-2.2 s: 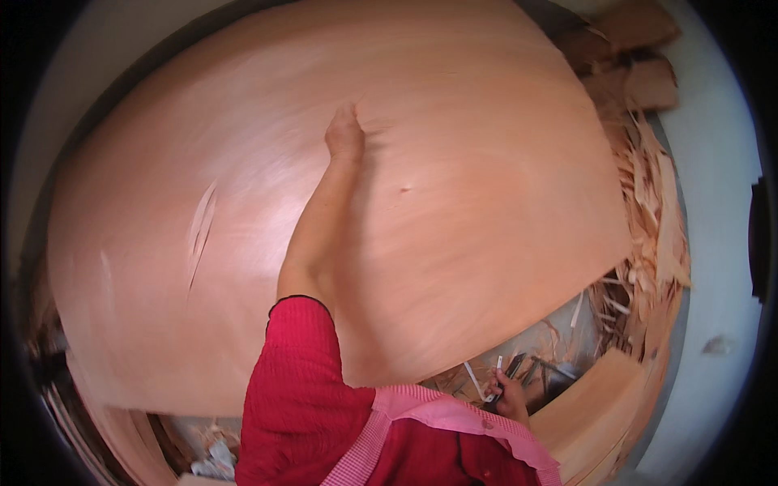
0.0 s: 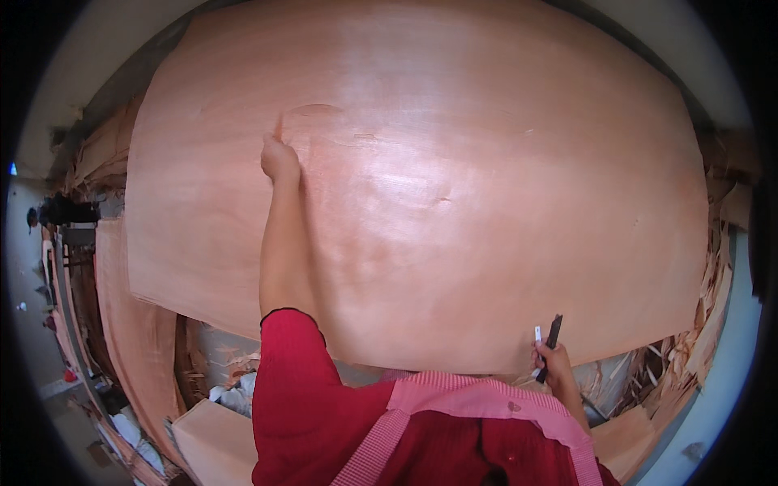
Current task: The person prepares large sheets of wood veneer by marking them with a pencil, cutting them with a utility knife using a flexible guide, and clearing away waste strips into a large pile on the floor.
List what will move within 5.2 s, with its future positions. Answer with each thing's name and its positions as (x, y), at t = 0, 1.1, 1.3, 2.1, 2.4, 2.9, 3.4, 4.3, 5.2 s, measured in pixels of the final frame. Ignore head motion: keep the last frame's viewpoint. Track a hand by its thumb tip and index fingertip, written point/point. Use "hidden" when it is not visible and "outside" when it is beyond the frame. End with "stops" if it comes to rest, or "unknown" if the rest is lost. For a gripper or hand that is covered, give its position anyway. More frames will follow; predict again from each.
black utility knife: (550, 347) (548, 341) (544, 342) (560, 172) (544, 155) (535, 130) (541, 132) (527, 125) (527, 124)
long white paper tape strip: (539, 340) (537, 335) (533, 336) (547, 234) (535, 223) (529, 224) (532, 220) (521, 129) (523, 130)
left hand: (289, 139)/(284, 134) (345, 341)/(366, 336) (455, 224)/(462, 209) (512, 138)/(510, 127) (509, 135)/(505, 131) (512, 138)/(506, 135) (508, 148)/(504, 126) (510, 161)/(514, 141) (459, 153)/(444, 122)
right hand: (537, 343)/(535, 345) (537, 335)/(534, 338) (533, 335)/(530, 339) (545, 168)/(544, 174) (532, 146)/(528, 148) (522, 144)/(521, 149) (526, 144)/(523, 147) (521, 145)/(520, 145) (520, 141)/(524, 140)

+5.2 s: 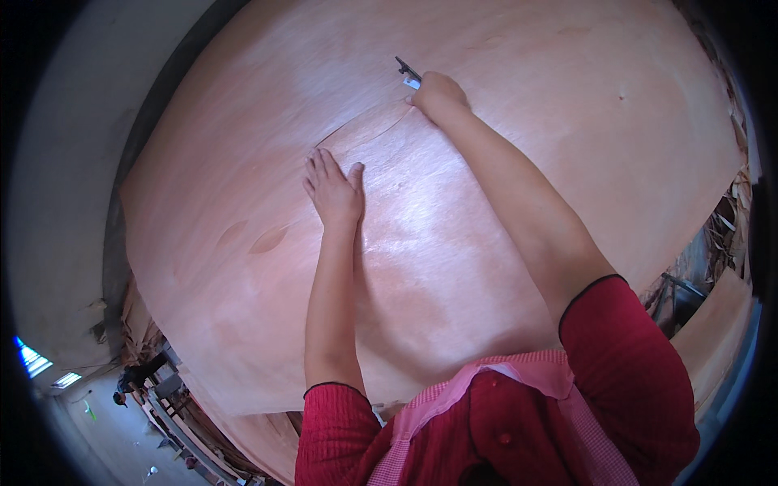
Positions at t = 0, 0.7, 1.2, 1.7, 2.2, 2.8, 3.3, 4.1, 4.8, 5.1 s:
black utility knife: (412, 74) (632, 190) (614, 321) (567, 421) (546, 438) (589, 435) (625, 427) (619, 435) (642, 419) (629, 423)
long white paper tape strip: (412, 84) (624, 194) (616, 329) (578, 436) (571, 442) hidden hidden (587, 448) stops
long ragged veneer offcut: hidden hidden hidden (616, 438) (616, 438) (634, 436) (651, 425) (654, 432) stops
left hand: (363, 165)/(328, 148) (426, 222)/(413, 187) (425, 239)/(423, 221) (578, 331)/(585, 334) (638, 374)/(635, 382) (656, 406)/(654, 409) (650, 404)/(650, 406) (645, 409)/(652, 407) stops
right hand: (417, 100)/(424, 91) (629, 179)/(620, 180) (609, 318)/(608, 315) (573, 416)/(572, 412) (549, 435)/(547, 438) (592, 432)/(595, 436) (628, 423)/(624, 426) (618, 438)/(622, 431) (642, 419)/(644, 417) (628, 423)/(628, 425)

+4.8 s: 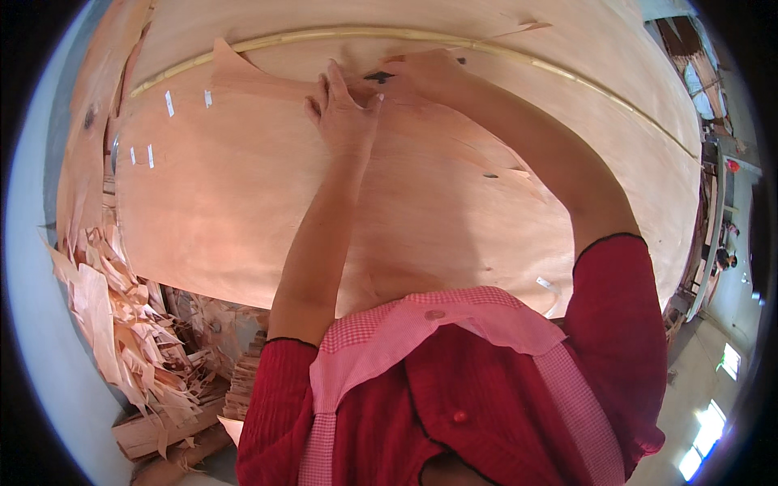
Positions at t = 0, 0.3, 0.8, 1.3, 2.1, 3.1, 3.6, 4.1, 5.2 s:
black utility knife: (391, 75) (433, 110) (475, 108) (477, 64) (427, 103) (467, 50) (556, 267) (528, 239) (449, 125)
long white paper tape strip: (547, 287) (547, 287) (547, 287) (547, 287) hidden hidden (551, 284) (518, 245) (456, 175)
long ragged veneer offcut: (395, 100) (395, 100) (426, 103) (436, 64) (427, 76) (436, 45) (527, 61) stops
left hand: (377, 98)/(332, 66) (376, 95)/(345, 68) (380, 104)/(380, 87) (379, 92)/(372, 49) (379, 95)/(397, 89) (397, 100)/(397, 91) (378, 91)/(395, 82) (399, 111)/(407, 95) (381, 124)/(392, 95)
right hand: (394, 76)/(382, 71) (437, 121)/(437, 100) (481, 115)/(483, 109) (491, 75)/(494, 67) (432, 111)/(432, 97) (489, 60)/(492, 58) (546, 270)/(553, 275) (506, 238)/(507, 242) (424, 125)/(424, 127)

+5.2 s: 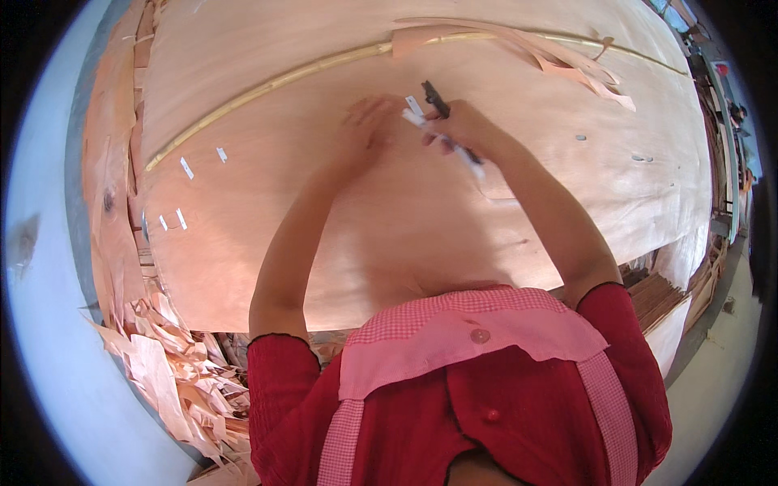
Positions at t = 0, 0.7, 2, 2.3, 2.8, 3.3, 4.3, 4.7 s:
black utility knife: (447, 119) (456, 118) (640, 201) (636, 183) (612, 209) (593, 205) (540, 120) (466, 146)
long white paper tape strip: (464, 160) (433, 169) (648, 238) (636, 181) (605, 212) (623, 214) stops
long ragged veneer offcut: (504, 39) (504, 39) (504, 39) (504, 39) (495, 37) (443, 132) (531, 42) (531, 42)
left hand: (387, 135)/(389, 106) (379, 120)/(385, 98) (419, 183)/(404, 159) (522, 126)/(517, 111) (513, 31)/(513, 26) (452, 168)/(461, 158) (481, 153)/(447, 147) (487, 152)/(439, 153)
right hand: (426, 125)/(426, 127) (431, 114)/(432, 121) (637, 209)/(638, 205) (631, 192)/(634, 191) (611, 212)/(613, 206) (593, 212)/(588, 207) (543, 121)/(526, 123) (477, 143)/(462, 143)

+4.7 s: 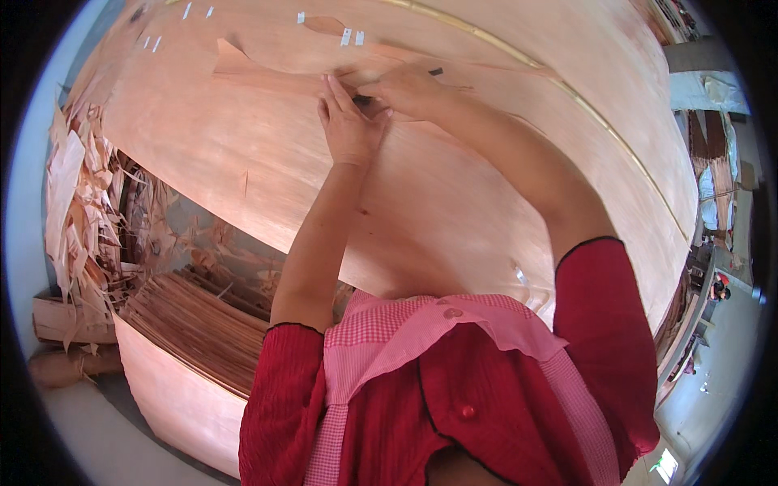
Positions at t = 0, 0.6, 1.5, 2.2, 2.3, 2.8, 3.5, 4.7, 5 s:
black utility knife: (372, 97) (486, 144) (531, 259) (475, 159) (467, 153) (451, 156) (418, 137) (556, 361) (546, 325)
long white paper tape strip: (523, 279) (523, 279) (520, 275) (444, 189) (424, 170) (403, 174) (386, 128) (557, 355) (547, 330)
leaf-shaped veneer patch: hidden hidden (397, 106) (408, 108) (407, 110) stops
left hand: (387, 111)/(331, 78) (397, 122)/(391, 105) (391, 106)/(398, 97) (408, 123)/(419, 112) (411, 123)/(425, 115) (413, 127)/(440, 119) (374, 135)/(386, 108) (392, 242)/(410, 217) (476, 217)/(499, 196)
right hand: (383, 98)/(373, 95) (480, 142)/(486, 120) (522, 265)/(531, 269) (464, 146)/(461, 141) (458, 133)/(458, 123) (441, 133)/(439, 129) (396, 123)/(394, 129) (554, 344)/(549, 346) (544, 330)/(544, 336)

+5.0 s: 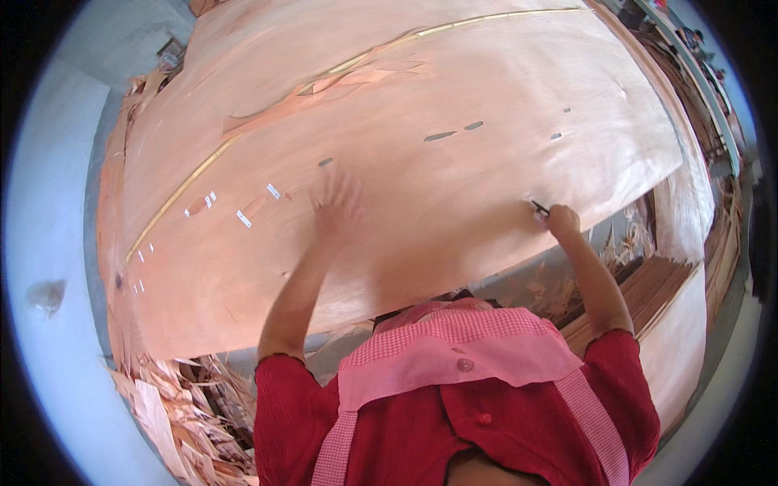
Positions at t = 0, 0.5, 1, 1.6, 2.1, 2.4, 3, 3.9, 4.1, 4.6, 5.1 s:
black utility knife: (543, 210) (562, 214) (504, 167) (366, 91) (234, 377) (215, 401) (172, 397) (168, 445) (180, 468) (202, 480) outside
long white paper tape strip: (536, 213) (555, 223) hidden hidden hidden hidden hidden hidden hidden hidden hidden
long ragged veneer offcut: (326, 87) (346, 92) (323, 96) (329, 106) (206, 378) (255, 433) hidden hidden hidden hidden hidden
left hand: (359, 210)/(354, 183) (303, 111)/(295, 105) (295, 221)/(285, 202) (279, 276)/(256, 270) (222, 387)/(222, 370) (242, 438)/(236, 440) (269, 477)/outside outside outside outside outside
right hand: (545, 216)/(554, 219) (560, 223)/(569, 227) (496, 171)/(493, 150) (363, 92)/(362, 83) (235, 374)/(228, 380) (223, 410)/(221, 405) (176, 404)/(179, 402) (172, 448)/(173, 447) (184, 470)/(185, 469) (206, 483)/(205, 480) outside

